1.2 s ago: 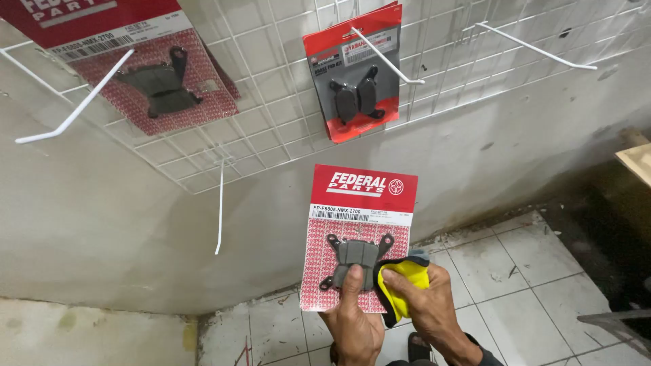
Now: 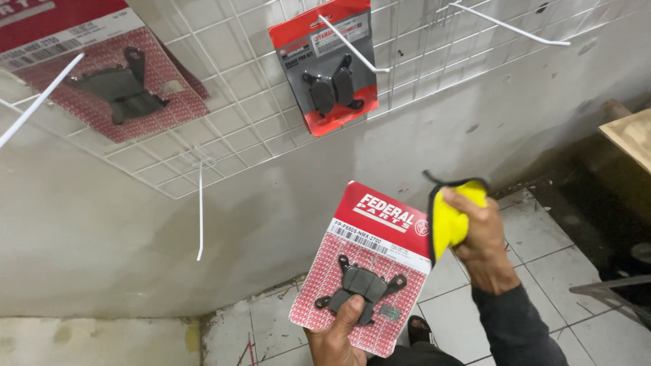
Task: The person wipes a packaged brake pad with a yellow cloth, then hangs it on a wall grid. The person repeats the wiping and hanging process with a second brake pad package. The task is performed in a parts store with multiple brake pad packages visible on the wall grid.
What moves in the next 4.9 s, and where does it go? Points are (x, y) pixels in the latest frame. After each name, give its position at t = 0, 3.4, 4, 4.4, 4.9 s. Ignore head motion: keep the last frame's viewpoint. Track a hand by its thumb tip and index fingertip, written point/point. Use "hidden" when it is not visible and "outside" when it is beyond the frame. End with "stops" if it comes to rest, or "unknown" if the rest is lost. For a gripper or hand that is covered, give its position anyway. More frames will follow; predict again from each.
red Federal Parts brake pad package: (364, 268) (338, 259) (336, 251) (344, 269) (337, 258)
yellow cloth with gray backing: (453, 213) (439, 291) (402, 281) (460, 229) (387, 272)
left hand: (358, 306)/(335, 274) (339, 293)/(324, 254) (358, 278)/(340, 255) (357, 295)/(334, 267) (361, 288)/(335, 260)
right hand: (447, 197)/(447, 200) (433, 282)/(424, 280) (398, 268)/(389, 272) (456, 217)/(451, 216) (386, 287)/(377, 255)

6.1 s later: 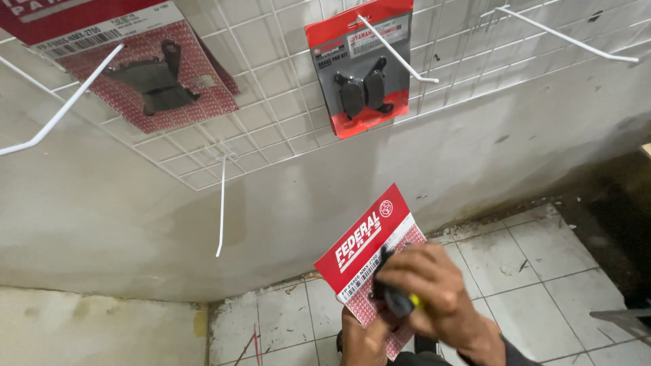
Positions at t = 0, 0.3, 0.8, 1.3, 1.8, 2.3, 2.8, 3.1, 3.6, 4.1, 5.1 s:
red Federal Parts brake pad package: (379, 268) (379, 271) (370, 270) (326, 252) (353, 265) (354, 270) (394, 308) (366, 286) (387, 296) (407, 327) (374, 297)
yellow cloth with gray backing: (397, 290) (403, 268) (415, 247) (420, 301) (426, 292) (465, 253) (437, 245) (499, 211) (413, 240) (403, 268) (427, 295)
left hand: (390, 310)/(385, 276) (399, 315)/(390, 281) (379, 311)/(370, 282) (353, 289)/(337, 264) (373, 300)/(352, 269) (368, 305)/(354, 275) (390, 345)/(388, 301) (371, 325)/(365, 299) (380, 335)/(373, 311) (377, 345)/(394, 335) (356, 307)/(351, 305)
right hand: (389, 290)/(386, 269) (400, 275)/(396, 252) (412, 253)/(408, 242) (411, 297)/(406, 297) (414, 280)/(413, 278) (456, 249)/(447, 243) (423, 240)/(424, 241) (494, 199)/(487, 202) (404, 246)/(403, 228) (399, 297)/(397, 278) (413, 294)/(413, 294)

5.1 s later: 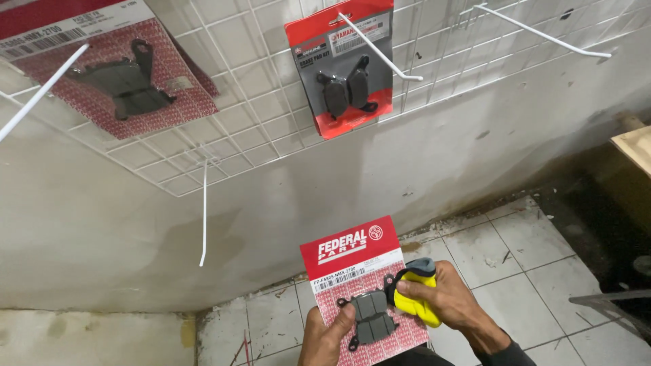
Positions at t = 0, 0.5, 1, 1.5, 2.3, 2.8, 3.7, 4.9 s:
red Federal Parts brake pad package: (363, 295) (380, 329) (373, 319) (377, 310) (339, 248) (344, 266) (352, 266) (387, 280)
yellow cloth with gray backing: (416, 291) (449, 236) (423, 266) (430, 254) (410, 304) (426, 282) (411, 287) (416, 297)
left hand: (346, 306)/(340, 304) (359, 340)/(369, 335) (354, 328)/(359, 318) (356, 318)/(351, 314) (341, 275)/(344, 278) (348, 286)/(348, 276) (355, 293)/(361, 291) (385, 314)/(385, 297)
right hand: (402, 290)/(402, 290) (440, 227)/(441, 227) (415, 260)/(412, 259) (423, 240)/(421, 239) (405, 289)/(400, 279) (417, 267)/(415, 269) (397, 291)/(392, 271) (392, 301)/(395, 275)

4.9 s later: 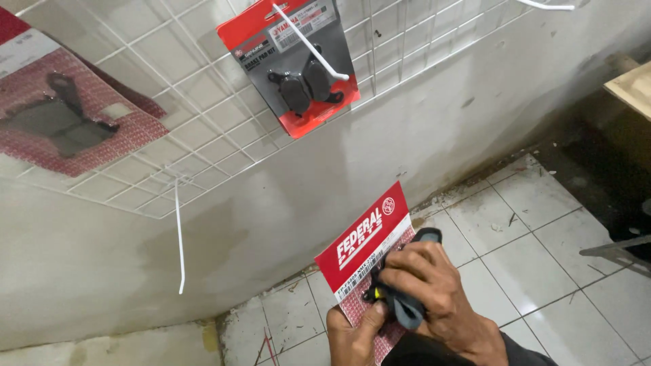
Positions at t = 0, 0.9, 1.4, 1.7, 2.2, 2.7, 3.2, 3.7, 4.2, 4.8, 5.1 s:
red Federal Parts brake pad package: (376, 272) (380, 279) (377, 273) (386, 277) (389, 286) (404, 305) (413, 321) (417, 321) (400, 306) (379, 304) (358, 286)
yellow cloth with gray backing: (403, 290) (441, 260) (415, 275) (423, 271) (450, 258) (457, 239) (390, 263) (390, 261) (381, 286) (441, 234) (421, 277)
left hand: (378, 308)/(377, 291) (371, 306)/(362, 292) (373, 302)/(370, 294) (378, 304)/(369, 301) (373, 304)/(364, 295) (398, 333)/(396, 302) (397, 342)/(407, 329) (402, 344)/(399, 331) (387, 335)/(392, 307) (377, 330)/(374, 303) (366, 311)/(357, 281)
right hand: (379, 297)/(380, 270) (424, 260)/(422, 257) (394, 289)/(399, 261) (415, 266)/(417, 248) (432, 265)/(426, 243) (435, 247)/(439, 232) (406, 288)/(394, 260) (408, 261)/(398, 254) (395, 293)/(373, 265) (443, 235)/(430, 221) (409, 288)/(409, 293)

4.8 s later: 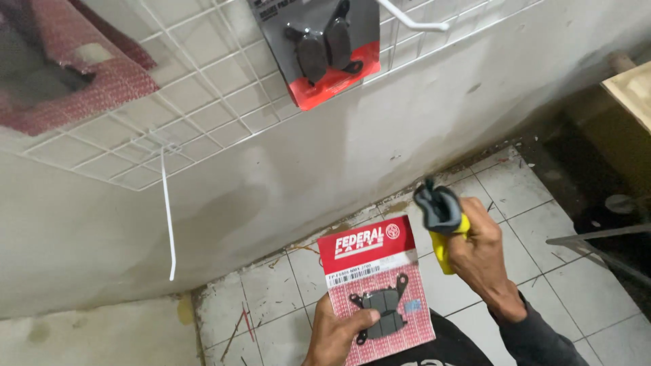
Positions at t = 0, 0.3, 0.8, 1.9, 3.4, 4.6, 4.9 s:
red Federal Parts brake pad package: (374, 291) (356, 273) (373, 295) (351, 271) (316, 259) (336, 278) (324, 283)
yellow cloth with gray backing: (444, 222) (418, 264) (459, 184) (413, 255) (404, 271) (409, 231) (387, 223)
left hand: (372, 317)/(369, 290) (363, 299)/(354, 268) (366, 319)/(363, 291) (360, 302)/(349, 274) (341, 280)/(312, 255) (272, 314)/(296, 281) (280, 312)/(295, 287)
right hand: (445, 223)/(433, 208) (406, 276)/(405, 280) (438, 193)/(438, 181) (400, 272)/(391, 262) (384, 274)/(375, 260) (388, 248)/(387, 230) (368, 243)/(368, 232)

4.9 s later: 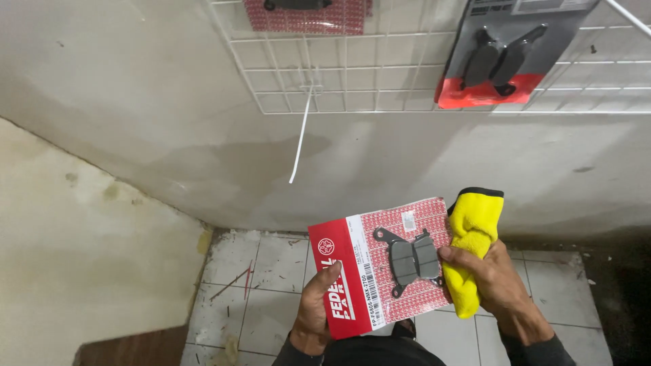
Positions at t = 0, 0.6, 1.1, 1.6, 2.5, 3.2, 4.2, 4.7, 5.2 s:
red Federal Parts brake pad package: (382, 266) (363, 248) (363, 247) (364, 247) (371, 255) (355, 251) (389, 286) (383, 275) (389, 273)
yellow cloth with gray backing: (471, 247) (453, 242) (406, 249) (404, 242) (417, 242) (443, 294) (460, 324) (482, 261) (396, 263)
left hand: (334, 268)/(351, 257) (319, 262)/(334, 244) (326, 262)/(346, 242) (328, 268)/(347, 248) (338, 271)/(356, 253) (322, 280)/(335, 255) (353, 256)/(377, 255) (348, 246)/(376, 243) (355, 255)/(390, 251)
right hand: (444, 254)/(445, 246) (467, 241)/(455, 203) (390, 272)/(384, 236) (389, 258)/(380, 234) (402, 259)/(389, 237) (453, 273)/(441, 256) (432, 291)/(416, 284) (515, 255)/(488, 227) (400, 260)/(406, 239)

